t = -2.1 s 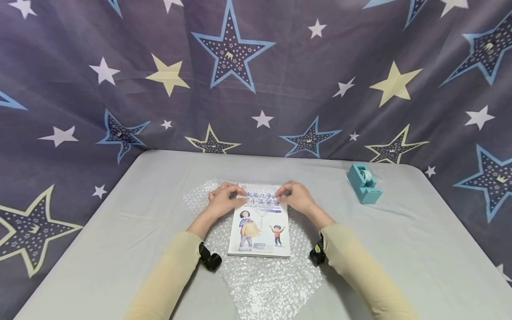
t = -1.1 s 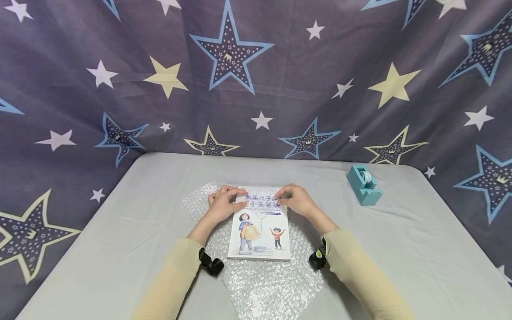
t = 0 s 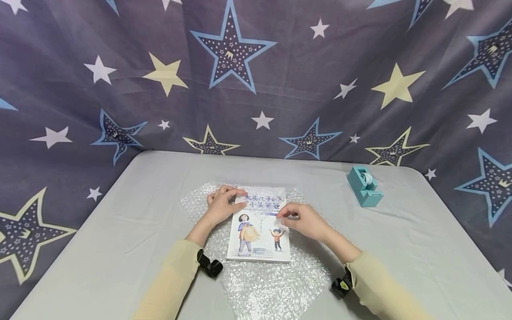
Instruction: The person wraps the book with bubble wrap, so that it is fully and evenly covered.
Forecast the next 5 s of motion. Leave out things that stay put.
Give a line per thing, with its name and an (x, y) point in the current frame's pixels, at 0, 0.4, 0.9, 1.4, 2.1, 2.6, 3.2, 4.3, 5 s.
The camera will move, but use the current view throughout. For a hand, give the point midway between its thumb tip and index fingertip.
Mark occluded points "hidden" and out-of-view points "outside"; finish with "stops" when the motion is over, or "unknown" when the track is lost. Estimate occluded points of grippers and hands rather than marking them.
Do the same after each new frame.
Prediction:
clear bubble wrap sheet: (268, 248) (268, 248) (268, 248) (268, 248) (268, 248) (268, 248) (268, 247) (268, 244) (267, 234)
right hand: (274, 219) (277, 234) (277, 253) (275, 278) (270, 315) (267, 318) (267, 318) (275, 290) (274, 255)

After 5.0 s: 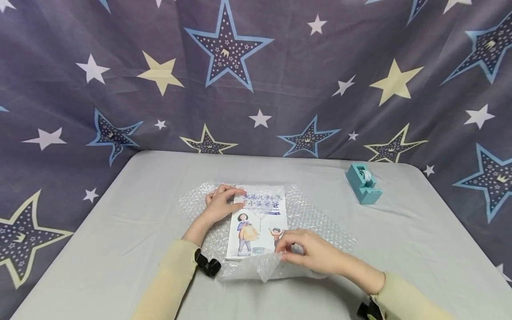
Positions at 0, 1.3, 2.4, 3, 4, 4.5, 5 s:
left hand: (240, 198) (241, 200) (242, 203) (245, 208) (246, 209) (251, 212) (254, 212)
right hand: (273, 255) (273, 223) (271, 217) (271, 215) stops

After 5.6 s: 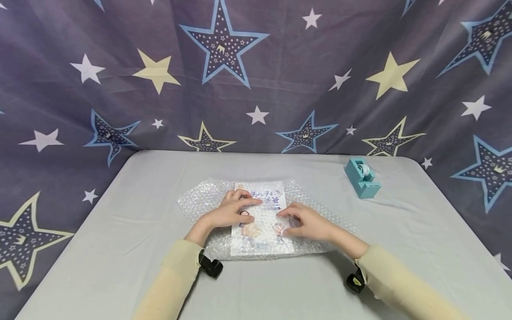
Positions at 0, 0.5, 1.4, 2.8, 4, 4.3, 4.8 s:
right hand: (275, 223) (286, 232) (301, 236) (331, 220) (329, 210) (326, 205) (312, 200)

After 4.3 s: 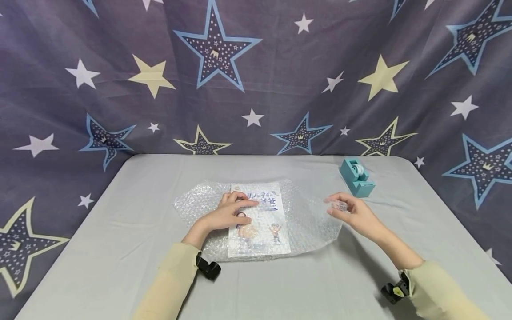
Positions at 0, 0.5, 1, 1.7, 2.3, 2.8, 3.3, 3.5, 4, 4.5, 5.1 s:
clear bubble wrap sheet: (262, 223) (258, 223) (253, 223) (245, 223) stops
right hand: (321, 205) (307, 199) (293, 195) (264, 199) (242, 213) (238, 219) (237, 226) (237, 229) (238, 230) (252, 216) (253, 221)

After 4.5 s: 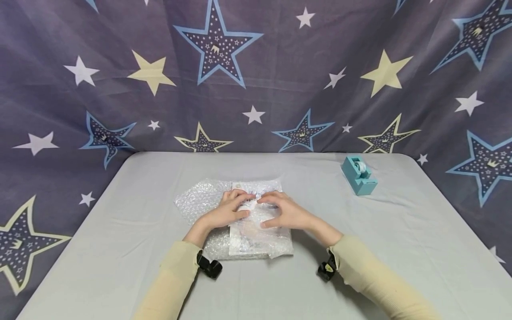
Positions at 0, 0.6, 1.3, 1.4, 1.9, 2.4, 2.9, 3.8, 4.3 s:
left hand: (248, 203) (248, 203) (235, 190) (229, 186) (193, 186) (181, 190) (183, 190) (198, 192) (203, 191)

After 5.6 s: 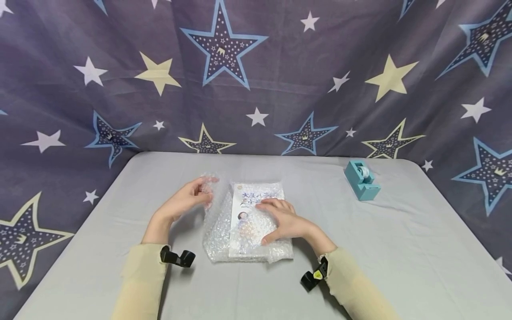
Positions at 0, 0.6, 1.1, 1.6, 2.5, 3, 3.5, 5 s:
left hand: (211, 188) (218, 186) (228, 188) (237, 190) (248, 198) (252, 204) (253, 209) (258, 212)

